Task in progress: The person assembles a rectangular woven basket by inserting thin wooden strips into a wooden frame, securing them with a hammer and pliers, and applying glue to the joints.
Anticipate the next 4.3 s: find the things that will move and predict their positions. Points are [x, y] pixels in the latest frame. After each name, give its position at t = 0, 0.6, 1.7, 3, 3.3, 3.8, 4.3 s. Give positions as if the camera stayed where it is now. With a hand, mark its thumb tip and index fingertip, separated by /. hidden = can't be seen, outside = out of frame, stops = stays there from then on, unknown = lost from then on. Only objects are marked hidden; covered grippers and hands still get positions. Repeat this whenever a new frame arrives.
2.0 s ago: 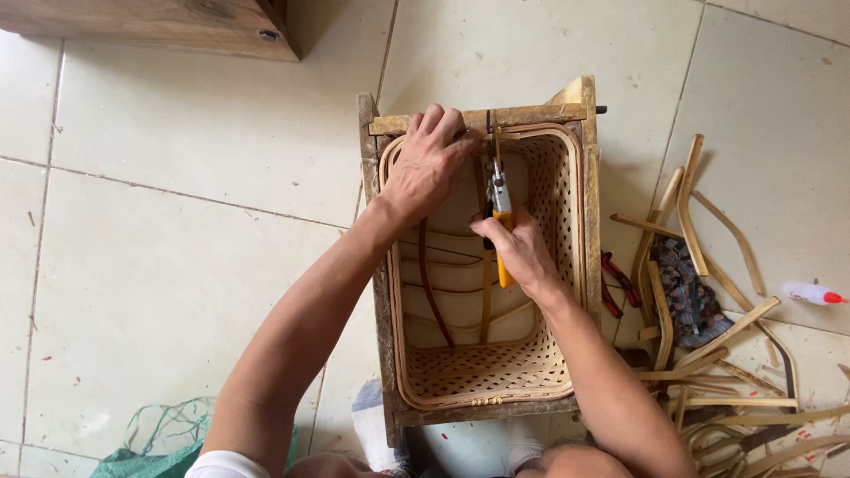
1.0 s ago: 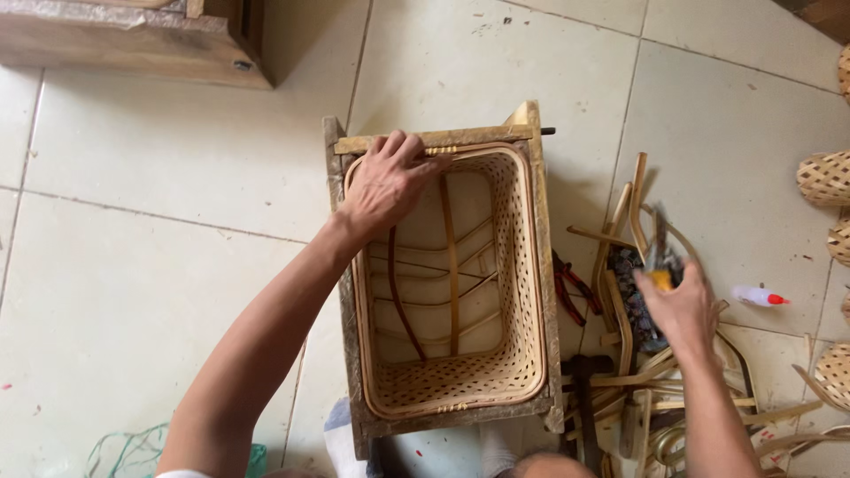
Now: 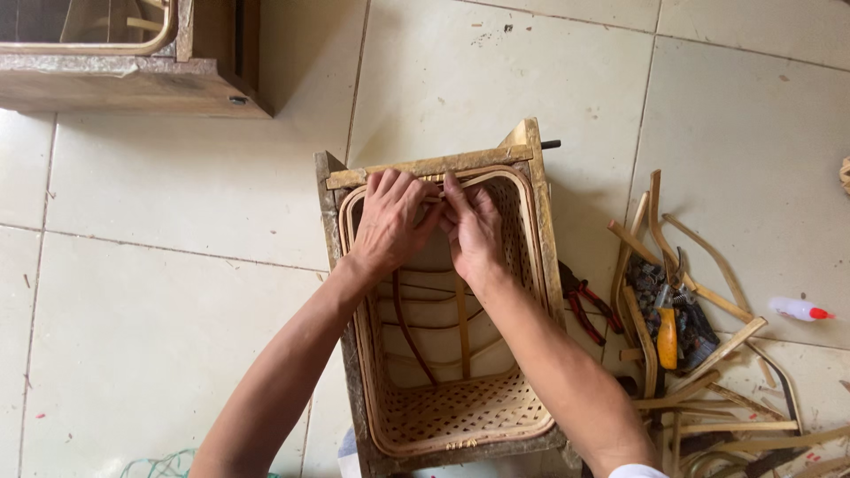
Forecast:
ball-peen hammer: [609, 451] [609, 451] [609, 451] [609, 451] [609, 451] [606, 414] outside
left hand: [440, 205]/[426, 192] [440, 210]/[440, 195] [439, 201]/[431, 192] [426, 199]/[418, 200] [425, 197]/[422, 193] [421, 193]/[414, 196] [421, 183]/[415, 190]
right hand: [450, 184]/[451, 197] [454, 185]/[459, 182] [507, 198]/[555, 162] [547, 425]/[537, 407] [569, 382]/[559, 363] [603, 422]/[618, 402] [598, 477]/[582, 460]

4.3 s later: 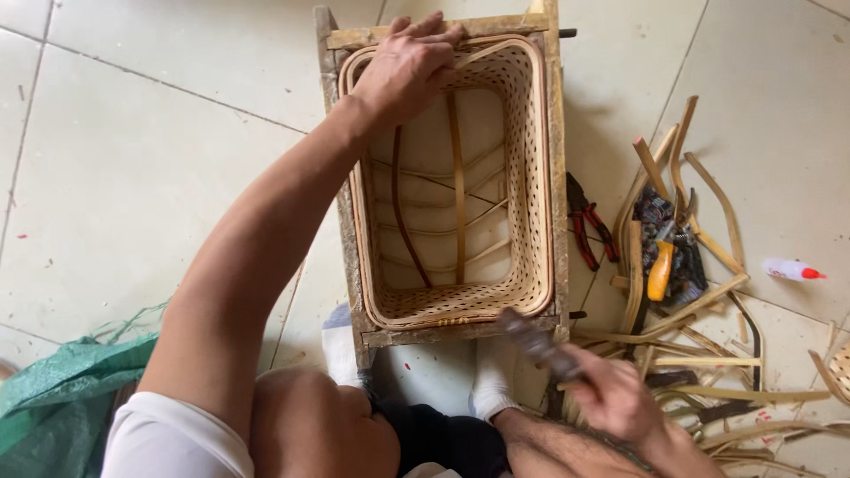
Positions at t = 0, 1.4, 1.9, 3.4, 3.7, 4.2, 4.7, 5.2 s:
ball-peen hammer: [558, 361] [611, 285] [563, 292] [675, 311] [575, 375] [566, 376] [558, 376] [549, 377]
left hand: [454, 63]/[445, 71] [459, 73]/[451, 74] [456, 73]/[457, 64] [438, 75]/[437, 70] [418, 79]/[422, 75] stops
right hand: [575, 379]/[563, 362] [618, 309]/[625, 284] [556, 302]/[555, 277] [650, 326]/[652, 330] [576, 363]/[579, 368] [615, 342]/[618, 346] [335, 234]/[354, 204] [355, 222]/[342, 214]

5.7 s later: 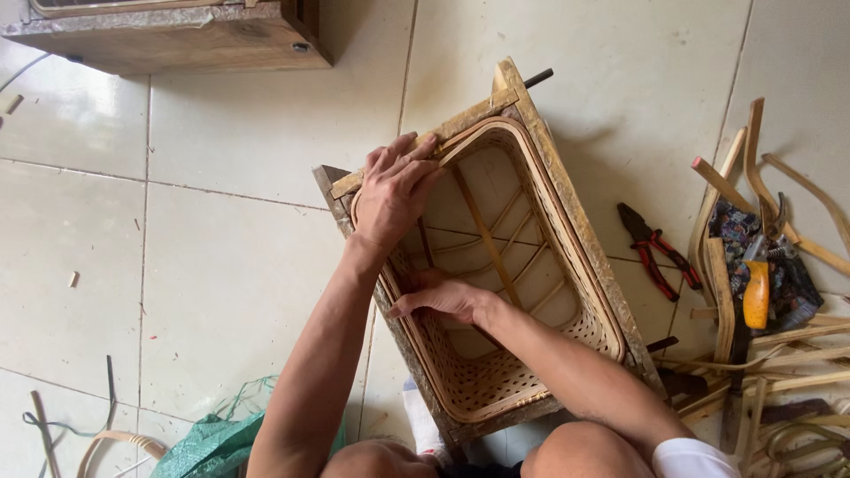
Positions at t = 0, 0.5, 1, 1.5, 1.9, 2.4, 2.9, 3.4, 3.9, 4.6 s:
wooden frame with woven basket: [486, 268] [489, 266] [486, 269] [479, 277] [478, 282] [473, 283] [466, 275] [481, 273] [477, 274] [465, 269]
thin wooden strip with reddish tip: [784, 228] [784, 228] [784, 228] [784, 228] [784, 228] [784, 228] [743, 228] [798, 208] [745, 226] [554, 239]
left hand: [439, 175]/[434, 164] [440, 173]/[438, 141] [439, 170]/[439, 143] [431, 167]/[429, 139] [434, 170]/[434, 143] [437, 168]/[436, 142] [430, 165]/[419, 136] [436, 166]/[437, 144] stops
right hand: [395, 317]/[388, 302] [398, 316]/[391, 306] [409, 317]/[395, 307] [507, 229]/[484, 232] [571, 223]/[529, 211] [571, 229]/[532, 220] [731, 215]/[740, 199] [771, 148]/[770, 138] outside/[827, 83] [499, 142]/[487, 110]

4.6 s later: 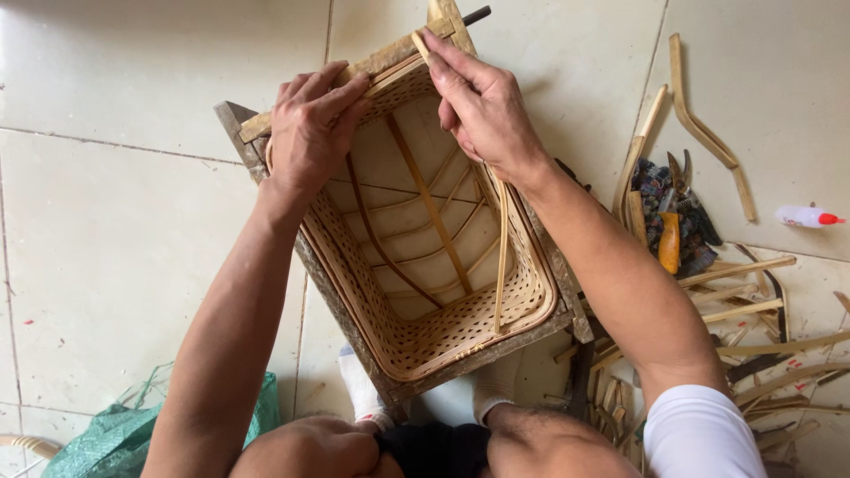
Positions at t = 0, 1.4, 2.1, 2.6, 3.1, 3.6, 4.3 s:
thin wooden strip with reddish tip: [499, 183] [489, 200] [731, 319] [646, 369] stops
thin curved wooden strip: [728, 272] [728, 272] [728, 272] [701, 268] outside [496, 197] [496, 201]
left hand: [367, 106]/[364, 81] [360, 105]/[374, 66] [367, 99]/[359, 73] [375, 103]/[365, 87] [366, 101]/[363, 68] [358, 101]/[355, 65] [362, 107]/[353, 65]
right hand: [436, 70]/[421, 36] [400, 112]/[392, 85] [709, 227]/[704, 209] [747, 249]/[754, 255] outside [430, 72]/[423, 39] [429, 81]/[422, 56]

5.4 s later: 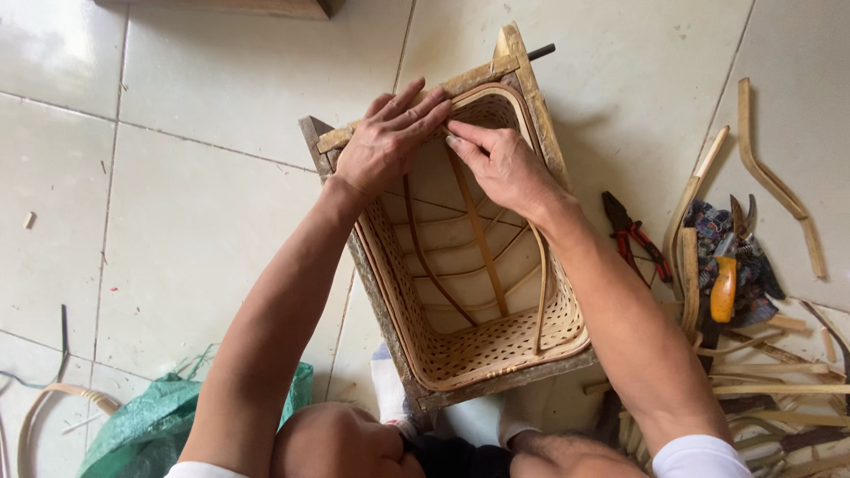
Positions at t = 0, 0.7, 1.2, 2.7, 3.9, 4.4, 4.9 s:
wooden frame with woven basket: [462, 235] [488, 236] [445, 225] [460, 233] [434, 214] [455, 217] [447, 211]
ball-peen hammer: [645, 396] [645, 396] [645, 396] [380, 272] [253, 148] [236, 341] [282, 330]
thin curved wooden strip: [539, 239] [400, 173] stops
left hand: [416, 129]/[451, 100] [428, 146]/[392, 138] [338, 244]/[311, 259] [333, 252]/[307, 257] [322, 208]/[296, 201] [344, 205]/[317, 200] [343, 203]/[308, 197]
right hand: [456, 144]/[453, 125] [580, 391]/[582, 389] [624, 232]/[618, 217] [406, 246]/[378, 276] [326, 136]/[338, 152] [330, 331]/[327, 297] [355, 328]/[344, 290]

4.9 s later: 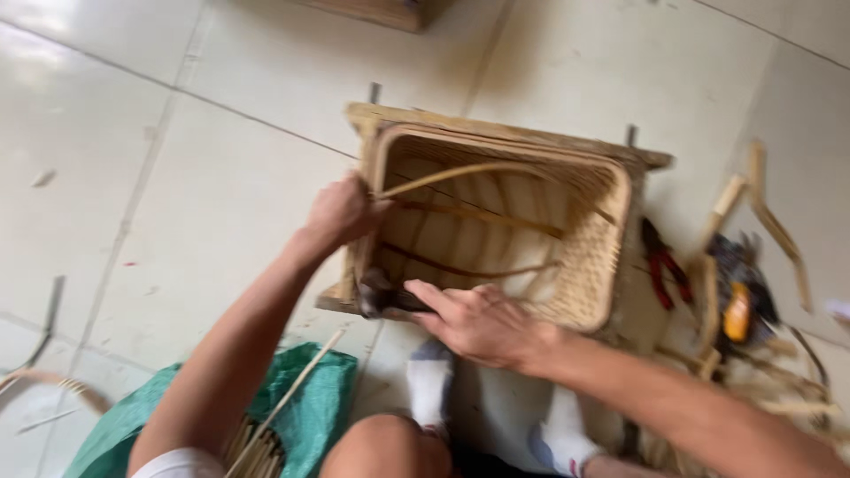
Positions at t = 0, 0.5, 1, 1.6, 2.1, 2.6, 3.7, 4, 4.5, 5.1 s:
wooden frame with woven basket: [494, 226] [471, 236] [470, 243] [470, 243] [470, 243] [459, 250] [453, 260] stops
ball-peen hammer: [412, 300] [818, 314] [760, 369] [679, 383] [672, 399] stops
red-handled pliers: [660, 259] [660, 259] [660, 259] [660, 259] [654, 273] [675, 287] [596, 250] [661, 380] [570, 351] [577, 357]
left hand: [395, 204]/[357, 194] [488, 354]/[484, 309] [499, 328]/[497, 298] [533, 289]/[543, 246] [514, 199]/[546, 179] [582, 192]/[582, 132] [586, 195]/[554, 155] [565, 247]/[563, 248] [598, 266]/[584, 266] [606, 272]/[590, 271]
right hand: [422, 322]/[414, 283] [665, 318]/[643, 310] [659, 376]/[656, 366] [605, 376]/[611, 365] [659, 302]/[682, 289] [658, 342]/[628, 306] [590, 285]/[565, 267] [646, 436]/[606, 383] [554, 393]/[540, 352] [557, 405]/[545, 361]

